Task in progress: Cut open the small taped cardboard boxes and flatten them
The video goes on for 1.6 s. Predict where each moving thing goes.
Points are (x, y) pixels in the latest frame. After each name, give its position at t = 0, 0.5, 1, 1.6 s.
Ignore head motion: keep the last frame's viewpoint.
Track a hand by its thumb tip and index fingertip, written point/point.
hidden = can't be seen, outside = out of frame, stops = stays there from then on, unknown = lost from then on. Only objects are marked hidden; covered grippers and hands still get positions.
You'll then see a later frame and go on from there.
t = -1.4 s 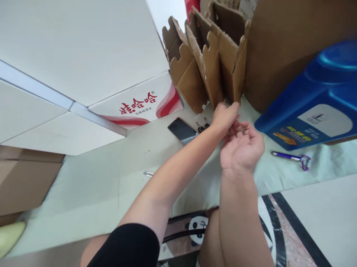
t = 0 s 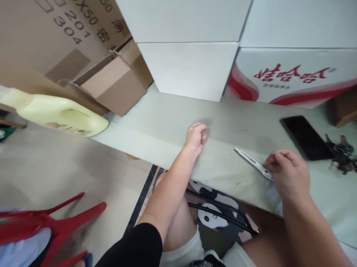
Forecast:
small open brown cardboard box: (113, 85) (113, 85) (113, 85) (118, 90)
left hand: (207, 128)/(196, 132) (176, 127)/(169, 133) (147, 125)/(147, 134) (143, 123)/(142, 133)

